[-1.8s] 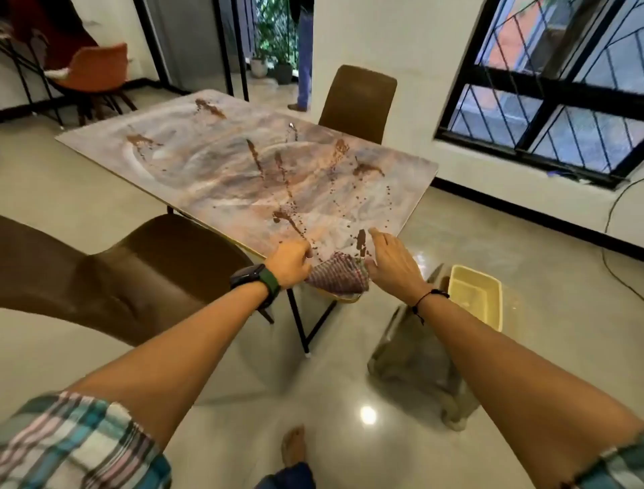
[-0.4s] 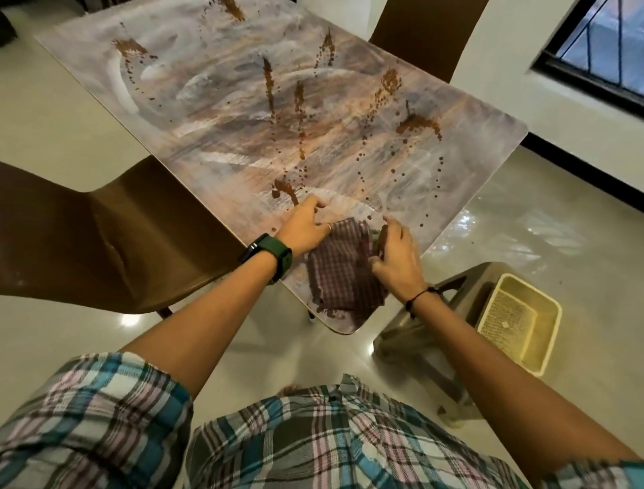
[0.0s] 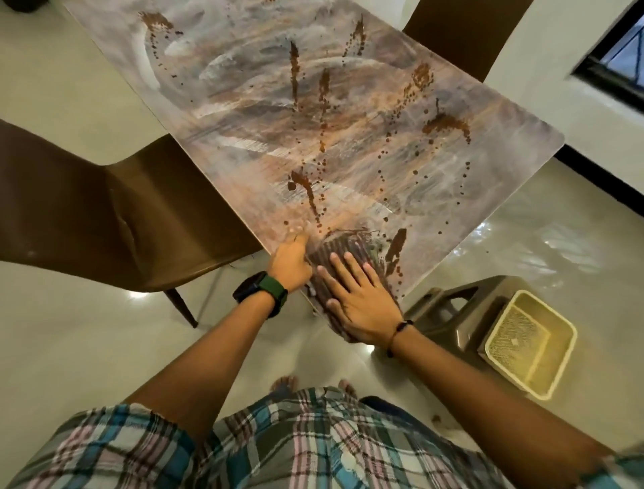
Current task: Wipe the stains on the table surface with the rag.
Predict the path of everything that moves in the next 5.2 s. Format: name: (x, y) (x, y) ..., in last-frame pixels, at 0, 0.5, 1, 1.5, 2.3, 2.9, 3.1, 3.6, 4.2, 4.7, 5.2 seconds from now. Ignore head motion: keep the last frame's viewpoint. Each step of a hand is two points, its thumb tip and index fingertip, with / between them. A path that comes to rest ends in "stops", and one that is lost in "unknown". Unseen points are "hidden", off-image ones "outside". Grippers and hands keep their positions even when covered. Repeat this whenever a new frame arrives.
striped rag: (350, 279) (348, 284) (335, 262) (298, 236) (331, 281) (265, 201) (320, 263) (245, 155) (211, 148) (282, 197) (304, 213)
left hand: (303, 262)/(306, 229) (289, 251)/(305, 227) (288, 252)/(305, 231) (283, 200)/(296, 216) (250, 235)/(255, 230) (244, 190)/(235, 177) (254, 186)/(251, 177) (237, 165)/(226, 155) (219, 153)/(196, 146) (234, 139)/(223, 131) (250, 142)/(242, 132)
right hand: (326, 297)/(321, 266) (330, 291)/(322, 260) (308, 266)/(312, 239) (276, 243)/(275, 215) (313, 290)/(301, 266) (248, 217)/(245, 195) (304, 274)/(296, 248) (230, 163)/(224, 147) (196, 156)/(185, 139) (254, 205)/(246, 185) (283, 215)/(281, 192)

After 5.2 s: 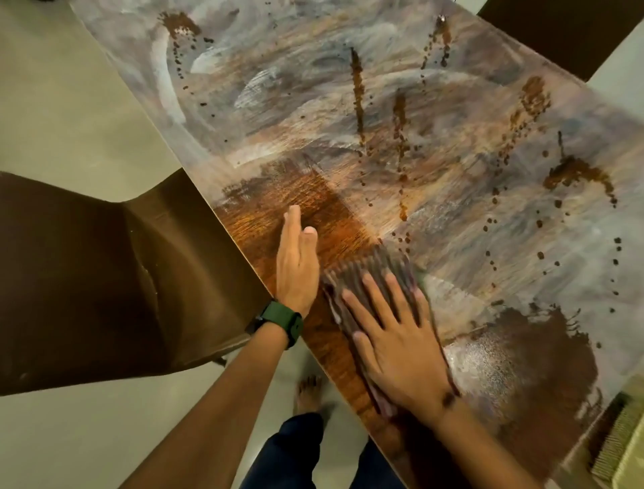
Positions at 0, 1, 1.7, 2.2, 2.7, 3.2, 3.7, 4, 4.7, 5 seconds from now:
striped rag: (386, 325) (421, 351) (424, 353) (484, 288) (572, 281) (540, 413) (559, 409) (613, 344) (632, 282) outside
left hand: (311, 223)/(297, 201) (345, 239)/(330, 207) (401, 240)/(393, 209) (427, 256)/(412, 223) (427, 261)/(413, 226) (539, 318)/(530, 277) (562, 299)/(553, 258) (561, 281)/(561, 246) (558, 234)/(542, 201) (569, 234)/(546, 201)
right hand: (356, 327)/(350, 287) (393, 352)/(385, 310) (394, 353)/(391, 312) (455, 278)/(467, 245) (548, 267)/(556, 238) (508, 380)/(523, 345) (533, 377)/(548, 350) (590, 316)/(603, 290) (604, 268)/(605, 236) outside

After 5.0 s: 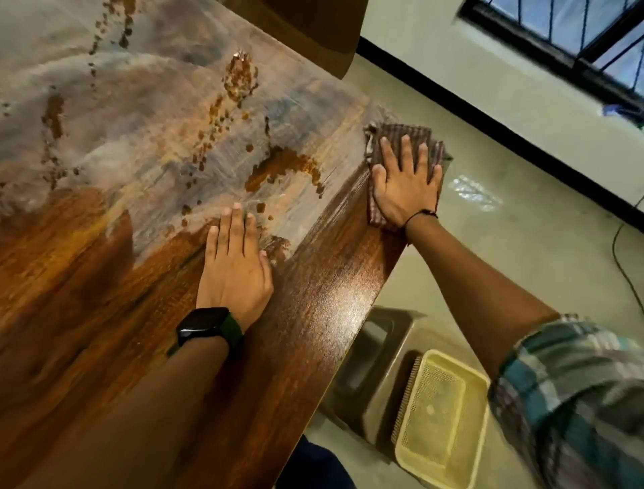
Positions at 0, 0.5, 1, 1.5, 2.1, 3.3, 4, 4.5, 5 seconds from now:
striped rag: (404, 176) (369, 209) (382, 222) (418, 146) (379, 124) (303, 315) (200, 275) (71, 186) (218, 218)
left hand: (263, 246)/(246, 209) (268, 239)/(249, 198) (354, 260)/(344, 219) (352, 260)/(336, 243) (351, 259)/(340, 233) (203, 284)/(192, 259) (82, 250)/(58, 233) (61, 240)/(17, 228) (118, 168)/(91, 160)
right hand: (379, 166)/(389, 140) (340, 200)/(352, 168) (350, 216)/(357, 179) (404, 125)/(409, 116) (356, 120)/(359, 102) (274, 333)/(252, 294) (164, 299)/(128, 266) (32, 203)/(6, 172) (185, 247)/(153, 213)

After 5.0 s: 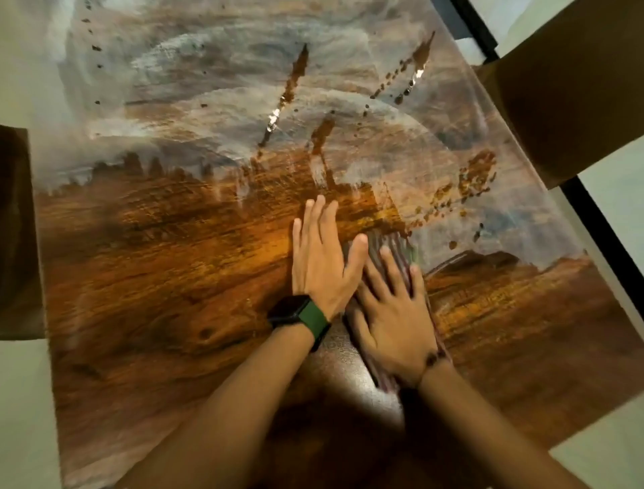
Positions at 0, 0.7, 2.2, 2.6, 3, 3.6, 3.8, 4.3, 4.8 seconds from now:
striped rag: (392, 305) (450, 312) (521, 368) (515, 182) (579, 312) (523, 200) (601, 322) (476, 188) (222, 293)
left hand: (358, 232)/(330, 198) (439, 225)/(413, 186) (511, 234)/(488, 201) (517, 235)/(491, 197) (524, 254)/(501, 202) (523, 246)/(496, 195) (520, 246)/(492, 196) (410, 228)/(385, 190) (102, 289)/(95, 252)
right hand: (349, 309)/(342, 262) (410, 303)/(407, 262) (494, 359)/(491, 319) (496, 168)/(502, 143) (550, 296)/(557, 263) (502, 186)/(502, 159) (574, 303)/(581, 270) (445, 176)/(454, 148) (178, 305)/(176, 264)

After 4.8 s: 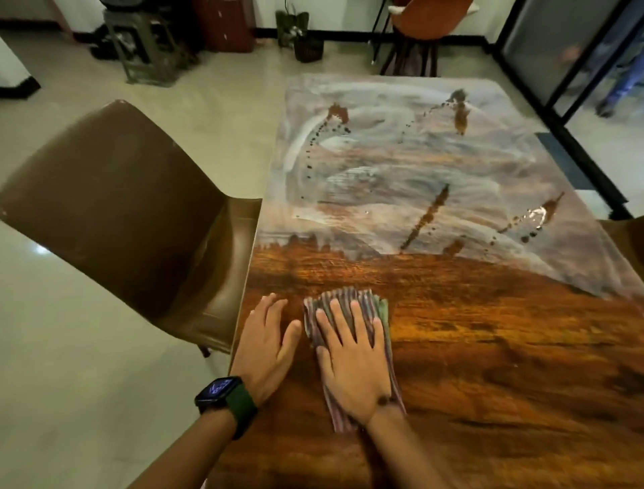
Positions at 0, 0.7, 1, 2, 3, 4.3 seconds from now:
striped rag: (351, 353) (284, 225) (254, 317) (272, 259) (290, 213) (307, 246)
left hand: (296, 319)/(287, 292) (242, 244)/(252, 224) (232, 209)/(247, 200) (248, 159)/(254, 158) (265, 147)/(273, 145) (299, 157)/(306, 161)
right hand: (320, 350)/(322, 318) (267, 219)/(272, 198) (238, 302)/(256, 281) (254, 248)/(269, 237) (271, 207)/(283, 190) (289, 240)/(304, 227)

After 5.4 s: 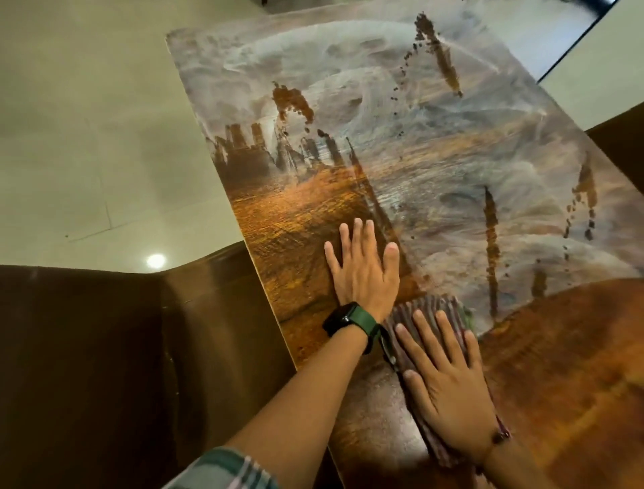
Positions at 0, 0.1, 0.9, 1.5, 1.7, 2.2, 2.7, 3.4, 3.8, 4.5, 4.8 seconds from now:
striped rag: (441, 371) (446, 377) (425, 285) (417, 178) (423, 196) (485, 297) (540, 244) outside (602, 309) (591, 219) (564, 265)
left hand: (396, 240)/(363, 215) (404, 248)/(371, 221) (411, 247)/(367, 213) (425, 258)/(390, 218) (423, 257)/(389, 218) (501, 279)/(477, 235) (524, 266)/(497, 222) (620, 276)/(602, 234) (612, 258)/(582, 219) (621, 264)/(589, 215) (564, 219)/(525, 186)
right hand: (405, 361)/(400, 322) (412, 370)/(406, 330) (396, 284)/(392, 249) (394, 171)/(393, 147) (400, 188)/(402, 163) (450, 285)/(462, 248) (512, 231)/(519, 204) (640, 234)/outside (566, 299)/(565, 265) (568, 205)/(573, 180) (537, 259)/(535, 226)

